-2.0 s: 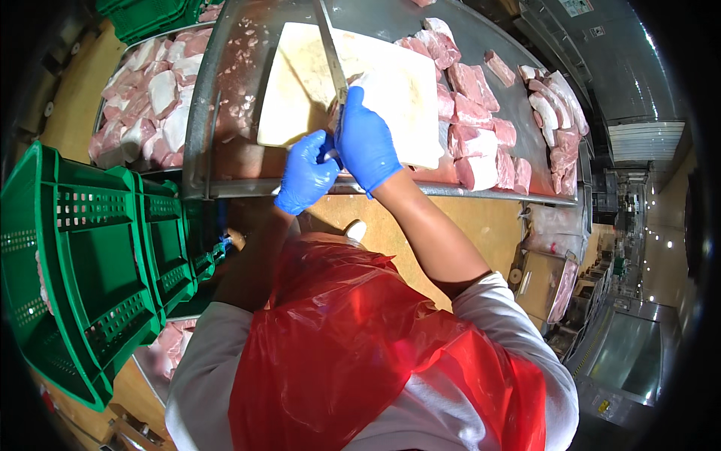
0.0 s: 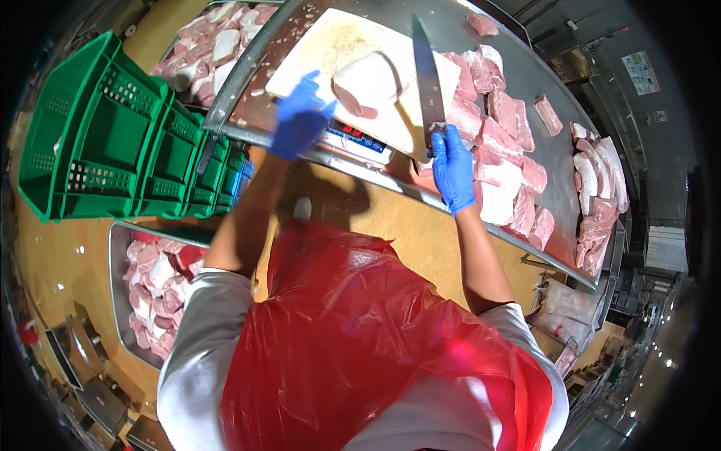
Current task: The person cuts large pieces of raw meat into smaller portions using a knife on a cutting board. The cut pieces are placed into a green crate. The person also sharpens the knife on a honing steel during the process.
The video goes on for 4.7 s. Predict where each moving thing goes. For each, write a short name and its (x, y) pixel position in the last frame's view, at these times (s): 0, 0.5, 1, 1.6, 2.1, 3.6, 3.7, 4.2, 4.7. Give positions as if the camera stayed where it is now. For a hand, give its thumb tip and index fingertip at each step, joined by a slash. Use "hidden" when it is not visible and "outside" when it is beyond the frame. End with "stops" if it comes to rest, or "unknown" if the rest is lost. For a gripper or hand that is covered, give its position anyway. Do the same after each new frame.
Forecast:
large black-handled butcher knife: (429, 90) (379, 91) (380, 125) (383, 101) (371, 113) (466, 182) (464, 179) (469, 159) (461, 169)
fat-capped pork loin chunk: (367, 83) (367, 83) (367, 83) (367, 83) (367, 83) (367, 83) (367, 83) (390, 90) (382, 84)
left hand: (333, 104)/(321, 74) (345, 121)/(346, 96) (304, 121)/(310, 114) (343, 92)/(343, 97) (347, 100)/(343, 103) unknown
right hand: (434, 136)/(437, 132) (392, 133)/(398, 131) (403, 169)/(404, 160) (392, 154)/(399, 151) (398, 153)/(399, 142) (453, 211)/(456, 210) (454, 208)/(457, 207) (456, 191)/(456, 194) (451, 199)/(452, 197)

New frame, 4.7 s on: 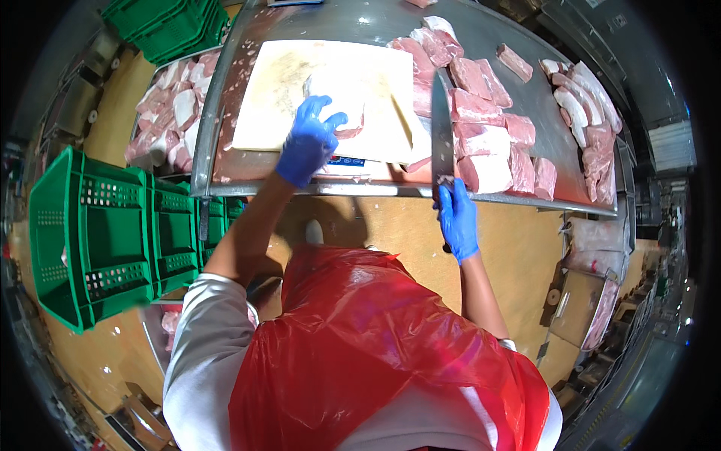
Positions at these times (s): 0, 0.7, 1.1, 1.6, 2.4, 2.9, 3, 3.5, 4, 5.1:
large black-handled butcher knife: (443, 156) (309, 101) (393, 175) (295, 97) (308, 133) (434, 171) (436, 163) (414, 121) (355, 100) (430, 127)
fat-capped pork loin chunk: (336, 103) (314, 104) (314, 104) (314, 104) (314, 104) (314, 104) (314, 104) (314, 104) (304, 123) hidden
thin pork slice: hidden hidden hidden (296, 118) (285, 137) (30, 245) (58, 244) hidden hidden hidden
left hand: (328, 130)/(341, 113) (262, 162)/(265, 154) (277, 140)/(269, 132) (301, 126)/(296, 132) (270, 139)/(264, 144) (40, 253)/(36, 250) (42, 237)/(37, 233) (277, 91)/(277, 84) (294, 125)/(303, 104) (200, 92)/(199, 88)
right hand: (442, 188)/(443, 185) (331, 138)/(337, 132) (408, 209)/(415, 205) (316, 129)/(321, 121) (343, 161)/(341, 151) (440, 206)/(443, 199) (437, 192)/(440, 189) (411, 134)/(405, 134) (357, 117)/(350, 114) (425, 142)/(424, 132)

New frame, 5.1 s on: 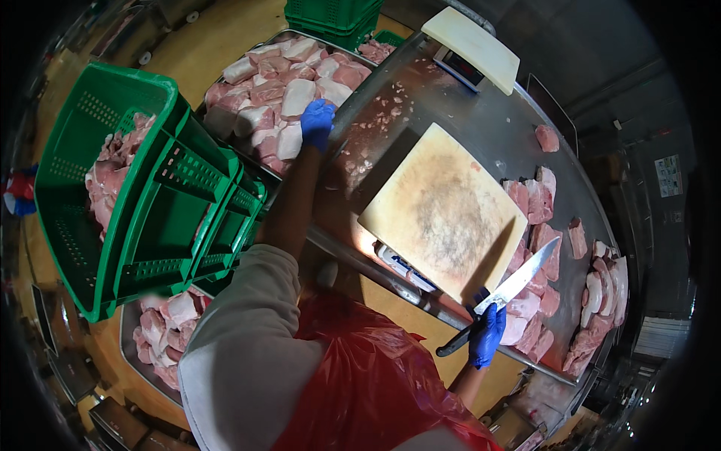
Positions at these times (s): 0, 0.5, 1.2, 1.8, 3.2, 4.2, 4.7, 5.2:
large black-handled butcher knife: (505, 292) (513, 296) (513, 303) (509, 300) (482, 401) (495, 386) (499, 312) (447, 219)
thick fat-capped pork loin chunk: hidden hidden hidden hidden (472, 267) (508, 287) (463, 221) (463, 221)
left hand: (324, 105)/(324, 98) (323, 107)/(321, 99) (327, 112)/(328, 104) (270, 113)/(267, 104) (482, 267)/(469, 245) (511, 289)/(512, 266) (421, 229)/(427, 211) (432, 238)/(427, 237)
right hand: (496, 304)/(497, 290) (506, 308)/(504, 294) (507, 314)/(506, 301) (507, 307)/(499, 301) (475, 404)/(471, 401) (492, 388)/(488, 385) (483, 329)/(485, 324) (452, 264)/(457, 257)

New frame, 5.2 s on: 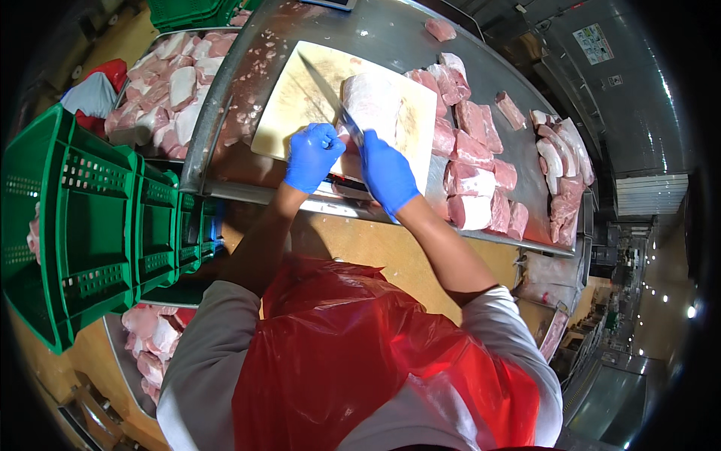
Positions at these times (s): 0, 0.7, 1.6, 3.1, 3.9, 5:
large black-handled butcher knife: (344, 114) (353, 128) (476, 147) (427, 167) (415, 189) (442, 179)
ragged pork trimming: hidden hidden hidden (348, 144) (330, 147) (16, 249)
left hand: (338, 139)/(333, 140) (332, 155)/(333, 142) (326, 109)/(301, 79) (351, 148)/(342, 144) (320, 151)/(312, 151) (18, 239)/(17, 228)
right hand: (368, 155)/(371, 147) (386, 166)/(385, 156) (462, 164)/(460, 161) (445, 200)/(447, 190) (447, 215)/(446, 206) (444, 208)/(449, 203)

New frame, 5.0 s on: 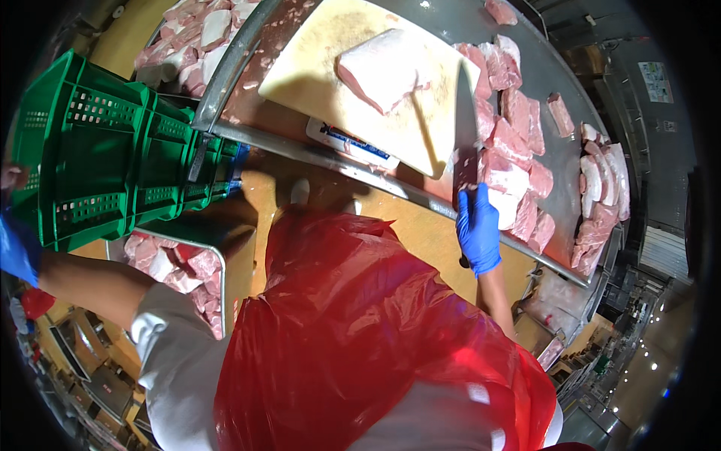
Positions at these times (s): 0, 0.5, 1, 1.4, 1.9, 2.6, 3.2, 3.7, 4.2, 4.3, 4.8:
large black-handled butcher knife: (465, 160) (491, 130) (467, 171) (359, 72) (427, 155) (379, 91) (355, 87) (437, 144) (476, 157) (469, 155) (475, 86)
fatty pork strip: hidden hidden hidden hidden hidden (374, 115) (370, 115) (368, 123) (333, 138) (279, 127) hidden
right hand: (461, 193)/(467, 189) (478, 156)/(480, 155) (458, 196)/(463, 197) (375, 121)/(382, 112) (453, 188)/(459, 180) (407, 129)/(414, 121) (391, 128)/(395, 112) (467, 173)/(468, 165) (492, 175)/(491, 164) (487, 182)/(489, 173) (471, 95)/(462, 97)

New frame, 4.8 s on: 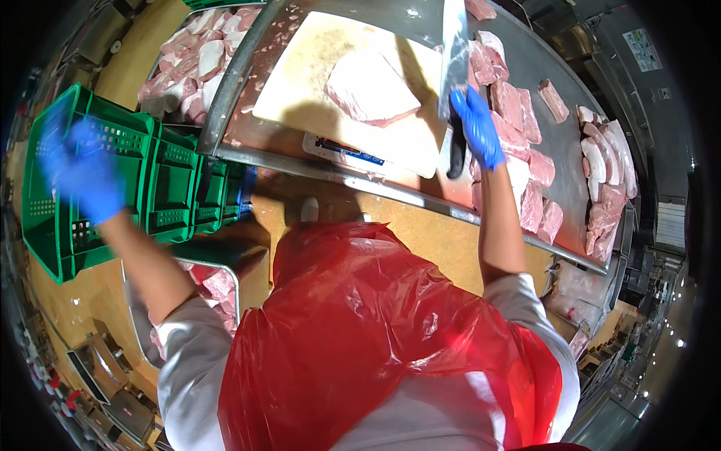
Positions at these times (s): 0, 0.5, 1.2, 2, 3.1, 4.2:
large black-handled butcher knife: (454, 81) (396, 107) (349, 119) (332, 104) (447, 105) (386, 176)
left hand: (96, 126)/(81, 108) (318, 49)/(323, 34) (325, 115)/(319, 123) (323, 129)/(320, 117) (128, 103)/(118, 90) (266, 113)/(264, 103)
right hand: (451, 91)/(444, 95) (398, 111)/(388, 111) (378, 146)/(378, 134) (356, 139)/(361, 127) (440, 115)/(438, 114) (408, 209)/(406, 197)

